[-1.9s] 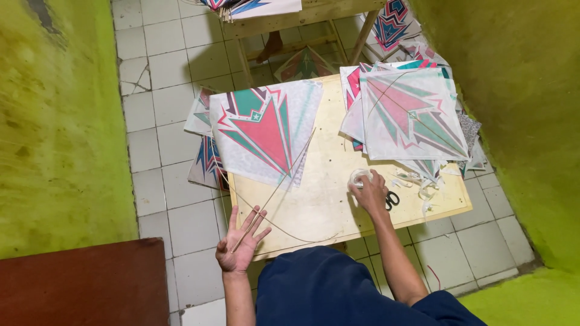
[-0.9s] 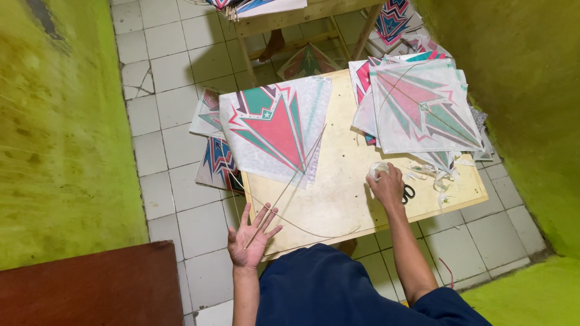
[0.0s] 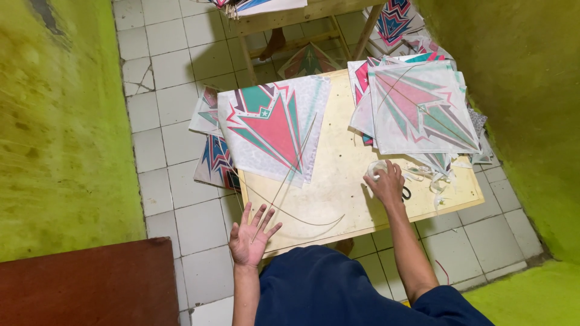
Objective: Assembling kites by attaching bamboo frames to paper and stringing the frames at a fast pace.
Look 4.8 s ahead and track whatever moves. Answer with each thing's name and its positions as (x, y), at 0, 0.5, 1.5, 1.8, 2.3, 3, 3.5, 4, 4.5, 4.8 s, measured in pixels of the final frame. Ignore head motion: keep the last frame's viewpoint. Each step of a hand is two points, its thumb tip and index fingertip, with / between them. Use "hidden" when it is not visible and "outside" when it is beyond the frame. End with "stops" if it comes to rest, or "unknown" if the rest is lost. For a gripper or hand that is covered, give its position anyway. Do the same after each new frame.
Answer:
thin bamboo kite frame with string: (284, 181) (288, 180) (303, 169) (282, 169) (278, 162) (287, 165) (280, 165) (282, 162) stops
left hand: (232, 224)/(249, 203) (231, 229)/(258, 201) (247, 211)/(272, 187) (258, 206)/(260, 183) (268, 209)/(265, 192) (270, 220)/(264, 199) (264, 219)/(260, 203) (265, 218)/(262, 204) stops
right hand: (364, 178)/(375, 176) (367, 177)/(377, 172) (376, 173)/(390, 171) (375, 178)/(378, 162) (324, 193)/(330, 176) (284, 188)/(279, 176) (284, 189)/(274, 185) (285, 191)/(278, 186) (285, 191)/(276, 184) (283, 192)/(279, 187)

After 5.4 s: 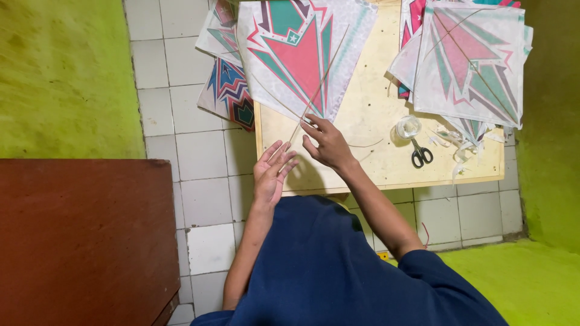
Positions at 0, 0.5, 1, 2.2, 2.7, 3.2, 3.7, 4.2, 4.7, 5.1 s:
thin bamboo kite frame with string: (314, 96) (312, 100) (319, 103) (313, 114) (321, 117) (332, 110) (328, 104) (322, 100) stops
left hand: (284, 154)/(281, 142) (280, 155)/(277, 145) (288, 162)/(283, 152) (278, 180)/(277, 174) (290, 184)/(288, 178) (303, 175)/(297, 167) (298, 163)/(290, 155) (294, 157)/(284, 149) stops
right hand: (305, 135)/(301, 125) (312, 138)/(303, 115) (319, 136)/(308, 121) (394, 138)/(400, 126) (399, 139)/(401, 124) (399, 135)/(402, 128) (396, 135)/(415, 123) (400, 142)/(421, 114) (339, 132)/(341, 115) (318, 131)/(312, 118)

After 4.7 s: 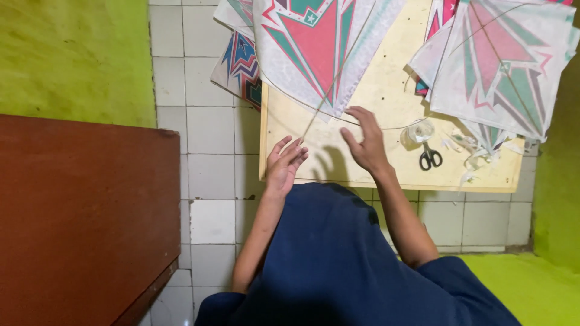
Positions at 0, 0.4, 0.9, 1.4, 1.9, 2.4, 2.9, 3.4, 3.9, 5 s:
left hand: (298, 149)/(290, 139) (296, 146)/(289, 136) (291, 142)/(285, 133) (291, 143)/(285, 133) (289, 145)/(283, 135) (291, 147)/(283, 136) (287, 146)/(281, 137) (287, 146)/(282, 137) (287, 148)/(282, 138) (285, 142)/(278, 137)
right hand: (341, 128)/(345, 110) (321, 124)/(317, 110) (317, 124)/(312, 115) (316, 125)/(310, 108) (319, 127)/(312, 110) (319, 127)/(308, 114) (311, 134)/(304, 115) (297, 146)/(302, 124) (306, 140)/(308, 121) (306, 151)/(300, 138)

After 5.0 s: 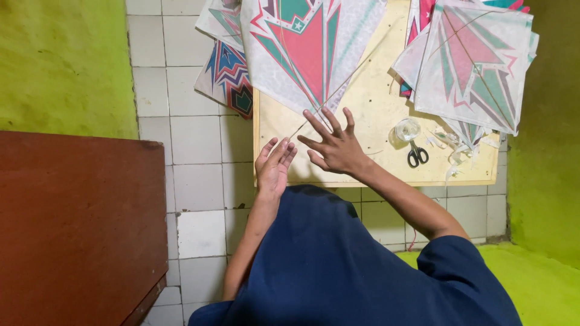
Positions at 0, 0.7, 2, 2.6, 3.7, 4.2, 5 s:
thin bamboo kite frame with string: (332, 98) (327, 91) (326, 98) (325, 89) (394, 2) (346, 66) (295, 94)
left hand: (285, 144)/(277, 140) (284, 142)/(276, 139) (279, 144)/(267, 145) (268, 140)/(255, 144) (451, 15)/(446, 13) (348, 72)/(350, 70) (308, 102)/(311, 104)
right hand: (308, 151)/(301, 139) (309, 135)/(302, 119) (310, 139)/(287, 130) (355, 122)/(345, 108) (324, 96)/(325, 102) (302, 130)/(302, 121) (388, 135)/(398, 131)

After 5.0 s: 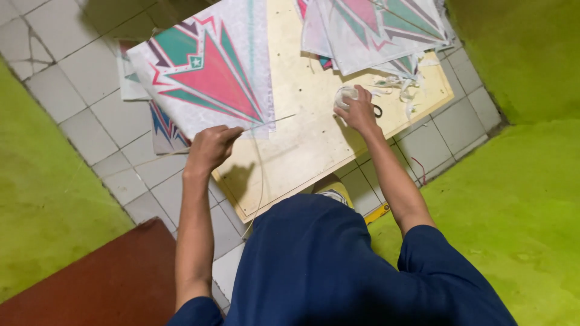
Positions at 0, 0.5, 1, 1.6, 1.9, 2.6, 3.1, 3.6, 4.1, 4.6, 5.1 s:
thin bamboo kite frame with string: (222, 134) (233, 135) (251, 137) (254, 146) (243, 150) (214, 167) (213, 169) (217, 171) (219, 176) (245, 180) (262, 187)
left hand: (238, 134)/(242, 133) (259, 128)/(265, 126) (268, 126)/(274, 125) (267, 134)/(277, 131) (256, 140)/(266, 138) (237, 151)/(243, 151) (235, 153)/(239, 155) (243, 155)/(245, 160) (246, 157)/(249, 161) (267, 161)/(271, 164) (279, 166)/(283, 170)
right hand: (334, 111)/(342, 101) (335, 107)/(344, 98) (342, 109)/(359, 93) (336, 114)/(320, 95) (335, 110)/(315, 97) (295, 144)/(266, 138) (327, 123)/(309, 105) (340, 115)/(347, 97) (338, 111)/(346, 102) (340, 113)/(342, 100) (343, 118)/(347, 99)

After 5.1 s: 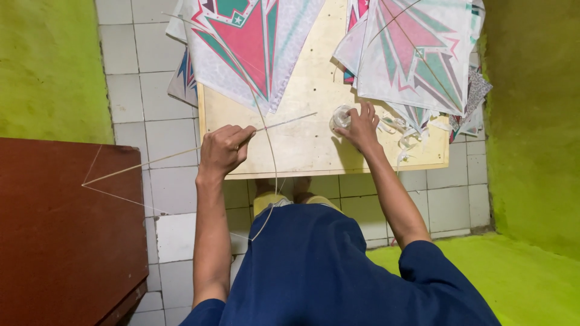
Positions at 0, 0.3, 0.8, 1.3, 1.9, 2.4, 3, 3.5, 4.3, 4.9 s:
thin bamboo kite frame with string: (227, 140) (225, 136) (211, 128) (189, 121) (180, 109) (174, 53) (233, 79) (229, 75) (182, 74) (196, 92)
left hand: (250, 131)/(253, 136) (250, 126)/(252, 133) (238, 118)/(242, 123) (218, 113)/(223, 118) (212, 102)/(217, 102) (174, 65)/(176, 53) (235, 74)/(239, 68) (230, 71)/(234, 66) (205, 71)/(213, 75) (221, 94)/(226, 96)
right hand: (336, 132)/(348, 117) (339, 127)/(347, 116) (314, 127)/(301, 105) (298, 123)/(284, 104) (327, 117)/(329, 101) (331, 125)/(341, 117) (332, 123)/(341, 119) (335, 122)/(347, 115) (281, 115)/(303, 99) (249, 122)/(259, 100)

